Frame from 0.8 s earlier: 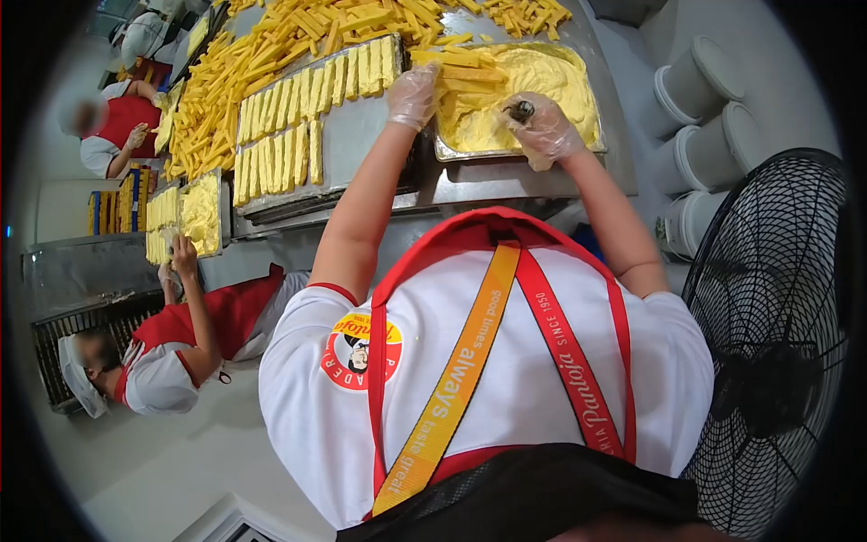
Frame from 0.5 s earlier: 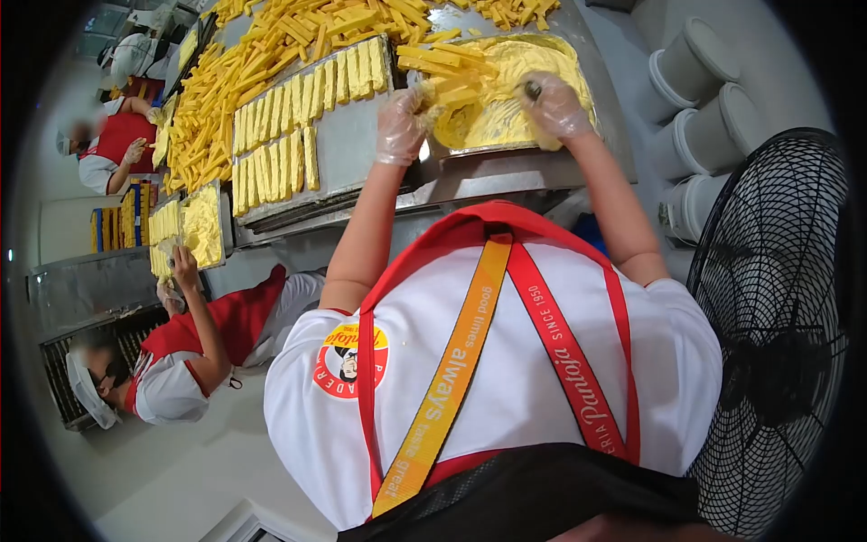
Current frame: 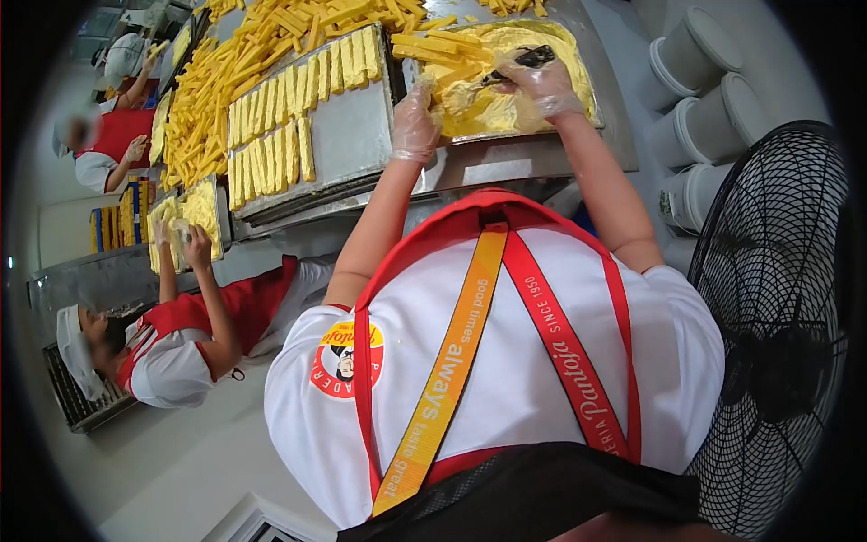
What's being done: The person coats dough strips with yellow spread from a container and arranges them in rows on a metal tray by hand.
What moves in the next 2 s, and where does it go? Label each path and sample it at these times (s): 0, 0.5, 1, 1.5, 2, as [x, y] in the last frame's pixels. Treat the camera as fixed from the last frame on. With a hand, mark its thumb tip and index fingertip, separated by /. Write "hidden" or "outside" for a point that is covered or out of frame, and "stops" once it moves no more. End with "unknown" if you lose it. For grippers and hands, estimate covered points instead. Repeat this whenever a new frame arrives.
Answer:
black-handled metal spatula: [512, 68] [521, 64] [527, 65] [509, 61] [542, 68]
yellow dough strip: [451, 85] [452, 83] [454, 83] [456, 93] [309, 144]
left hand: [444, 105]/[435, 87] [443, 108]/[435, 89] [439, 107]/[433, 97] [444, 115]/[446, 107] [321, 164]/[310, 170]
right hand: [503, 69]/[510, 68] [506, 66]/[517, 65] [516, 59]/[525, 61] [501, 60]/[510, 60] [531, 68]/[544, 69]

